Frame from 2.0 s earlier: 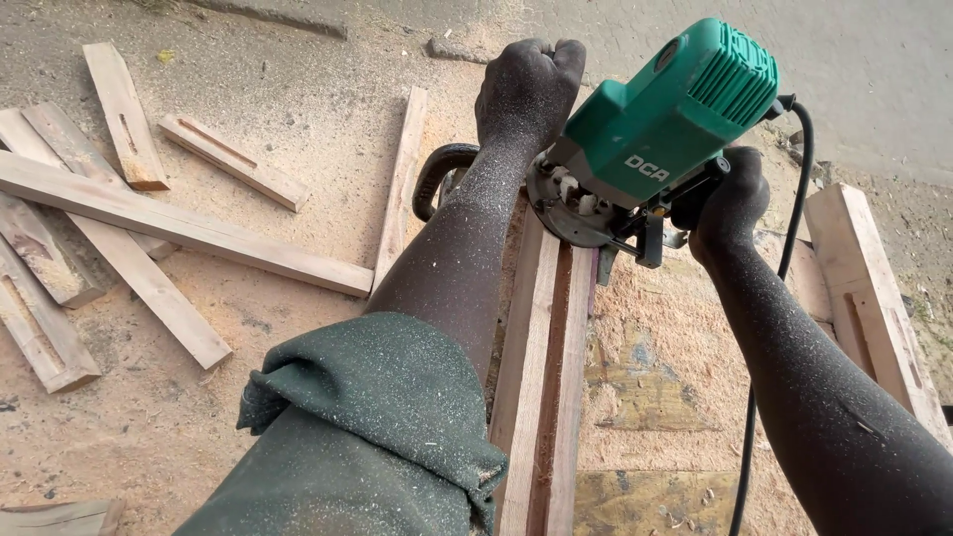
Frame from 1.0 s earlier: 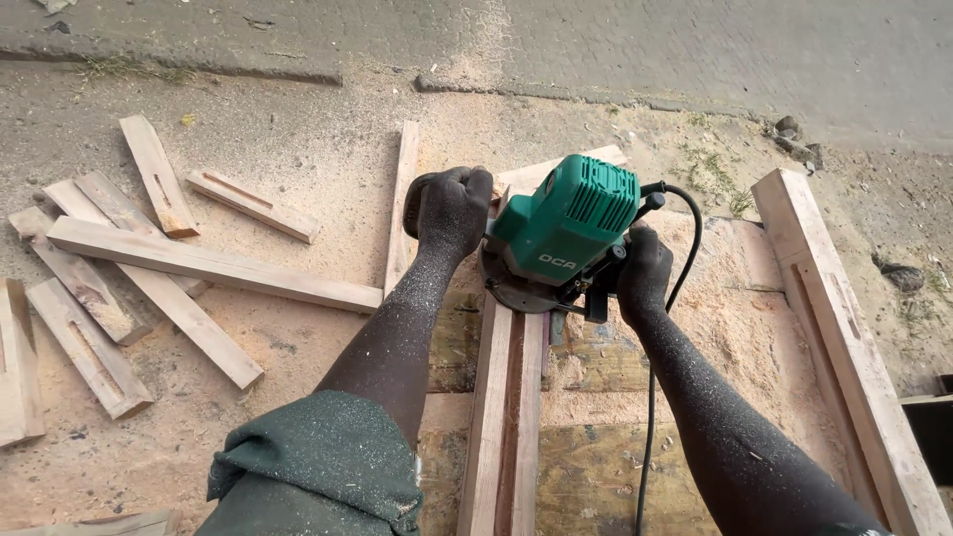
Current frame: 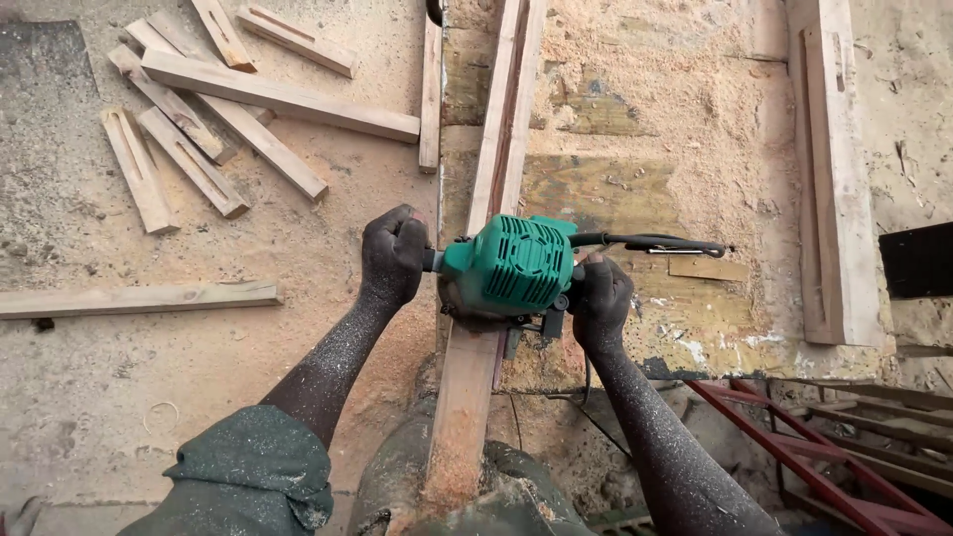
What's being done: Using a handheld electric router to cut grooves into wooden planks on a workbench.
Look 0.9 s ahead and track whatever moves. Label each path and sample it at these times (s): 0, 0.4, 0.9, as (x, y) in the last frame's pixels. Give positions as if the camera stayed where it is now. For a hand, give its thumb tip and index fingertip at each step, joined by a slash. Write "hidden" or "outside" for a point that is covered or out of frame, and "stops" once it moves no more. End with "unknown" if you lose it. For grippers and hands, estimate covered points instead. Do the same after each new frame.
green electric router with black cord: (509, 271) (502, 340) (497, 334)
left hand: (416, 219)/(422, 241) (406, 284)/(400, 309) (393, 276)/(402, 311)
right hand: (600, 251)/(579, 278) (594, 321)/(575, 349) (565, 323)/(575, 338)

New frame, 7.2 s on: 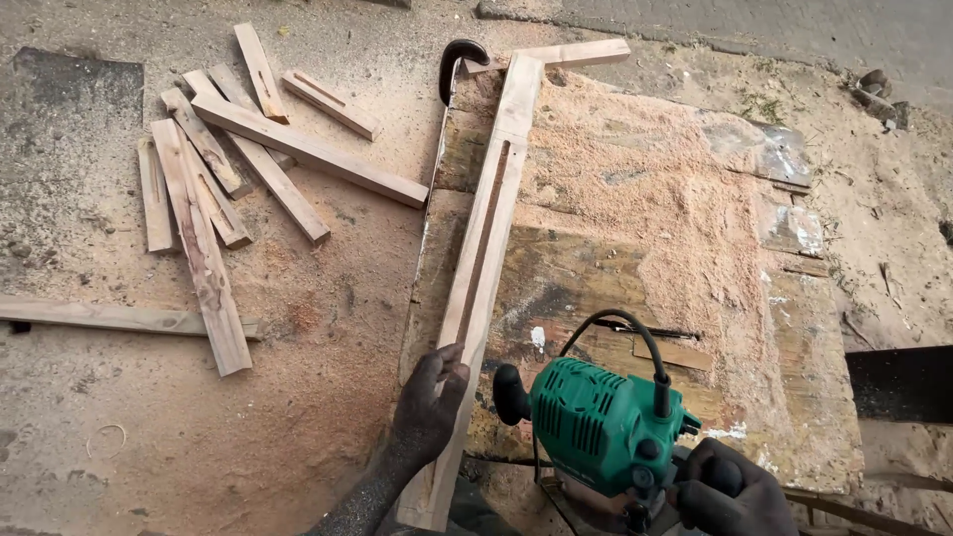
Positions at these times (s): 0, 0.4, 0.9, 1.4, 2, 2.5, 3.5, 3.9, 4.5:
green electric router with black cord: (603, 432) (517, 372) (442, 400) (444, 431) (462, 387) (456, 369) outside outside (422, 521)
left hand: (462, 370)/(460, 344) (408, 287)/(433, 324) (402, 311)/(434, 296) (612, 263)/(611, 292) (416, 282)/(426, 296) (376, 304)/(379, 333) (316, 518)/outside (314, 535)/outside (340, 468)/(336, 496)
right hand: (675, 488)/(696, 492) (581, 402)/(593, 409) (513, 427)/(527, 438) (515, 468)/(505, 504) (528, 393)/(536, 401) (537, 364)/(531, 387) outside outside (521, 496)/(503, 525)

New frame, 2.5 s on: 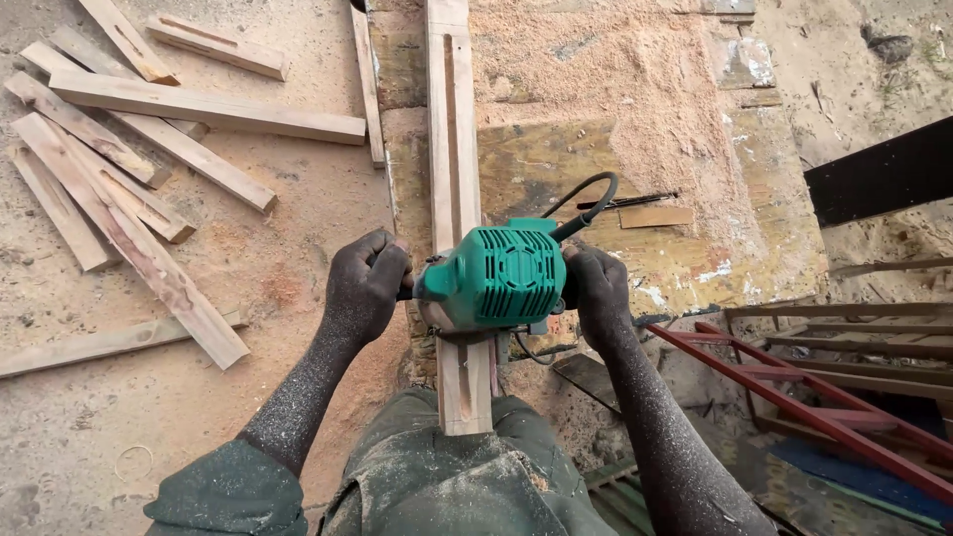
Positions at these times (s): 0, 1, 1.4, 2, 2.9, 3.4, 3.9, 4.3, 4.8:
green electric router with black cord: (494, 280) (513, 481) (515, 499) (500, 419) (505, 446) (497, 445) (493, 243) (484, 86) (476, 20)
left hand: (400, 238)/(411, 267) (414, 443)/(421, 458) (417, 458)/(423, 484) (416, 398)/(420, 423) (412, 413)/(417, 435) (405, 419)/(414, 443) (405, 207)/(414, 233) (405, 47)/(409, 76) outside/(411, 7)
right hand: (567, 253)/(566, 277) (607, 460)/(599, 489) (600, 467)/(594, 500) (579, 373)/(568, 402) (585, 412)/(575, 451) (575, 403)/(574, 430) (573, 204)/(569, 246) (554, 64)/(552, 92) outside/(535, 22)

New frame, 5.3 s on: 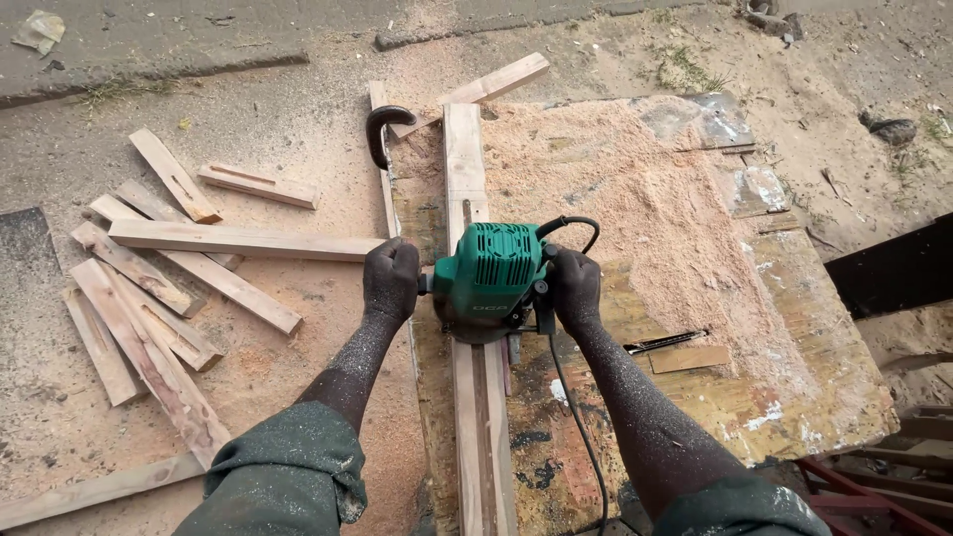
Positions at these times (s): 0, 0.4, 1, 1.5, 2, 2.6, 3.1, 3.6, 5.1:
green electric router with black cord: (488, 277) (503, 449) (507, 514) (491, 338) (484, 231) (483, 184) (474, 178) (475, 190) (460, 167)
left hand: (410, 249)/(417, 267) (402, 415)/(413, 439) (406, 486)/(398, 518) (403, 307)/(411, 332) (406, 200)/(413, 220) (408, 152)/(414, 171) (392, 146)/(396, 170) (388, 167)/(404, 181) (376, 144)/(389, 165)
right hand: (556, 253)/(552, 275) (585, 404)/(579, 439) (583, 481)/(575, 502) (562, 307)/(556, 334) (547, 208)/(547, 233) (538, 167)/(533, 183) (533, 162)/(534, 175) (527, 176)/(528, 179) (504, 150)/(505, 155)

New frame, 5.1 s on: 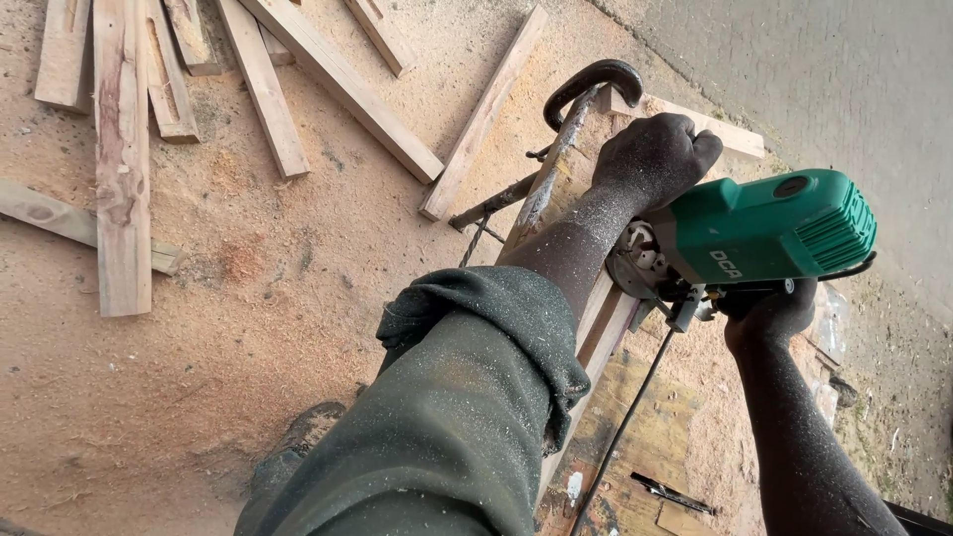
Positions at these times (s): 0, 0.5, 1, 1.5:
green electric router with black cord: (744, 238) (741, 234) (746, 231) (730, 265)
left hand: (708, 138)/(680, 167) (708, 135)/(675, 164) (714, 136)/(684, 156) (702, 162)/(668, 181)
right hand: (795, 257)/(776, 257) (792, 259)/(774, 254) (798, 261)/(774, 267) (795, 291)/(765, 302)

